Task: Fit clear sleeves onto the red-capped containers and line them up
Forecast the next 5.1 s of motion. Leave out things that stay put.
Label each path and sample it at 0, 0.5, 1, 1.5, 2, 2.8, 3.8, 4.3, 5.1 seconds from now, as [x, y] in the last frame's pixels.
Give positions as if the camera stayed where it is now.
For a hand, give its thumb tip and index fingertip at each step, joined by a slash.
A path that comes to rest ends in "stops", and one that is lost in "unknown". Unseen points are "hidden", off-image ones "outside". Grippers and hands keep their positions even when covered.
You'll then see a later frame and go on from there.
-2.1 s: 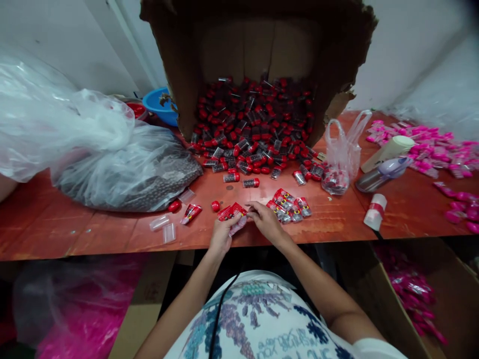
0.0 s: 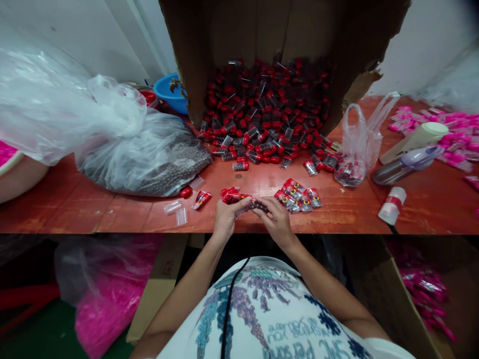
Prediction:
bunch of red printed sleeves: [234, 198] [239, 199] [242, 199] [254, 208] [242, 203] [219, 204] [237, 203] [237, 200] [239, 198]
red-capped container of dark beads: [255, 204] [260, 204] [262, 203] [271, 199] [286, 200] stops
red-capped container of dark beads: [240, 167] [240, 167] [240, 167] [240, 167] [240, 167] [246, 184] [264, 199] [261, 202] [264, 205]
left hand: [249, 199]/[240, 189] [255, 206]/[247, 190] [257, 201]/[253, 195] [264, 208]/[261, 201] [253, 201]/[247, 197] [221, 195]/[220, 193] [242, 193]/[238, 195] [250, 197]/[243, 193] [257, 204]/[248, 195]
right hand: [257, 210]/[254, 198] [257, 210]/[259, 195] [263, 212]/[263, 197] [279, 204]/[281, 199] [257, 206]/[250, 198] [241, 188]/[240, 177] [259, 203]/[262, 191] [256, 207]/[259, 196] [258, 210]/[259, 200]

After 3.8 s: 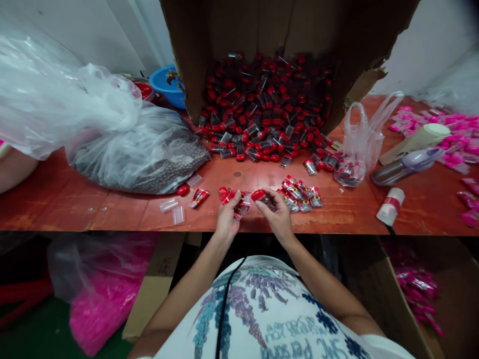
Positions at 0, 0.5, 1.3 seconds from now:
left hand: [241, 192]/[237, 194] [249, 197]/[242, 193] [256, 204]/[248, 195]
right hand: [259, 203]/[262, 191] [255, 207]/[258, 195] [257, 210]/[259, 200]

